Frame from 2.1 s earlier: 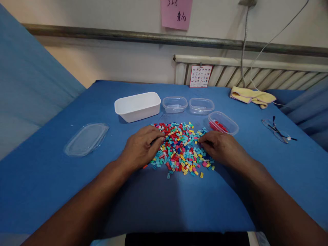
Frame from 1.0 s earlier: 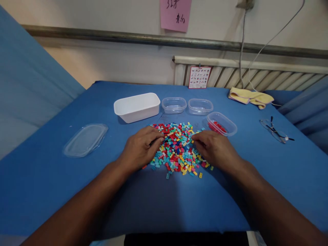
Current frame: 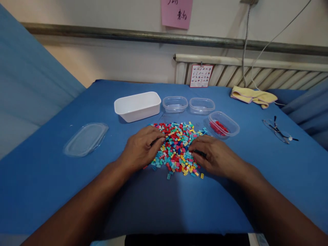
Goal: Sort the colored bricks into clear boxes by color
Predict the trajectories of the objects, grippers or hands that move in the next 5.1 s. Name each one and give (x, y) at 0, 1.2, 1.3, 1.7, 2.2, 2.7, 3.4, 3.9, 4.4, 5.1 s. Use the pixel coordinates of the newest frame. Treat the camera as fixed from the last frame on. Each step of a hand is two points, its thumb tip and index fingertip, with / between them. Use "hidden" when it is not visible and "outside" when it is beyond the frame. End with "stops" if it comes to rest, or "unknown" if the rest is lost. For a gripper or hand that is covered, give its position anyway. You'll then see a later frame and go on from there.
right hand: (193, 154)/(189, 154) (199, 147)/(192, 145) (207, 138)/(202, 135) (217, 133)/(211, 127) (198, 158)/(195, 159) (199, 152)/(196, 153) (194, 163)/(192, 165) (200, 152)/(192, 149) (197, 154)/(193, 154) (193, 154)/(186, 153)

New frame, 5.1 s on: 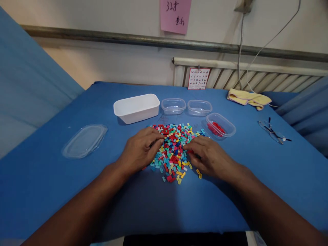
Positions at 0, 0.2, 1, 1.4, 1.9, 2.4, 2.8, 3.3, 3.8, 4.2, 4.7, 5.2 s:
left hand: (163, 141)/(166, 139) (162, 141)/(166, 139) (162, 142)/(166, 140) (162, 140)/(165, 138) (169, 147)/(172, 145) (175, 159)/(176, 158) (168, 147)/(170, 147) (167, 146)/(170, 147) (166, 144)/(169, 144) (167, 146)/(170, 146) stops
right hand: (191, 154)/(184, 153) (206, 138)/(200, 135) (178, 179)/(178, 175) (170, 185)/(170, 185) (193, 153)/(189, 152) (193, 161)/(187, 162) (194, 165)/(189, 165) (201, 152)/(196, 150) (199, 158)/(194, 159) (197, 158)/(195, 159) (197, 156)/(196, 159) (222, 124)/(221, 122)

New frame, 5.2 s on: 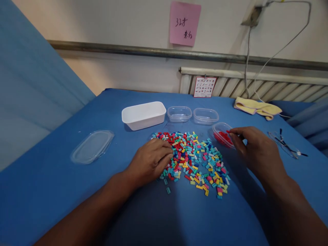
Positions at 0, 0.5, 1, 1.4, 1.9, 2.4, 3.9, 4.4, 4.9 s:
right hand: (232, 135)/(230, 132) (188, 165)/(187, 164) (201, 159)/(194, 158) (198, 166)/(194, 167) (193, 169)/(191, 171) (192, 169)/(192, 173) (191, 171)/(191, 175) (197, 162)/(195, 163) (210, 160)/(204, 158)

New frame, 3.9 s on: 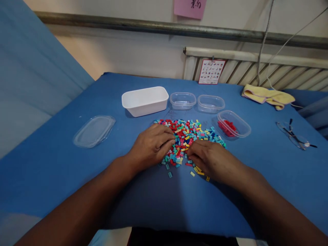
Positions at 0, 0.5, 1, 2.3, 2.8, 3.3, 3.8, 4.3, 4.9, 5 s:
right hand: (191, 157)/(191, 161) (198, 149)/(196, 149) (212, 147)/(205, 145) (187, 171)/(184, 174) (191, 155)/(190, 160) (194, 154)/(193, 156) (232, 125)/(231, 118) (198, 150)/(188, 149) (206, 150)/(196, 147) (205, 152)/(195, 150)

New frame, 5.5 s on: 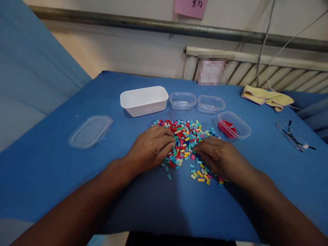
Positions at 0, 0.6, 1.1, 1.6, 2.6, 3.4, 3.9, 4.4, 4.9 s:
right hand: (201, 153)/(195, 153) (200, 152)/(197, 154) (201, 140)/(195, 140) (204, 142)/(199, 141) (226, 126)/(220, 121) (211, 146)/(206, 146) (209, 143)/(204, 143) (206, 144)/(199, 142) (195, 145)/(194, 147)

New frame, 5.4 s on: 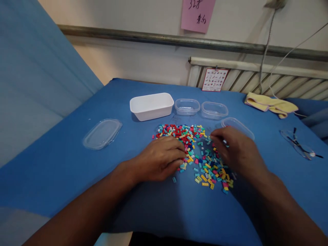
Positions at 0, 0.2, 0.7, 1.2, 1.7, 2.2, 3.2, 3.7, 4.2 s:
left hand: (183, 162)/(191, 160) (180, 170)/(192, 168) (175, 166)/(177, 168) (175, 166)/(176, 168) (173, 163)/(174, 166) (176, 159)/(177, 160) (186, 157)/(187, 150) (189, 164)/(186, 160) (179, 147)/(182, 142)
right hand: (214, 138)/(212, 138) (231, 131)/(228, 127) (182, 173)/(176, 174) (194, 170)/(191, 171) (177, 172)/(174, 170) (181, 171)/(178, 172) (187, 157)/(184, 157) (190, 157)/(187, 157) (236, 128)/(232, 124)

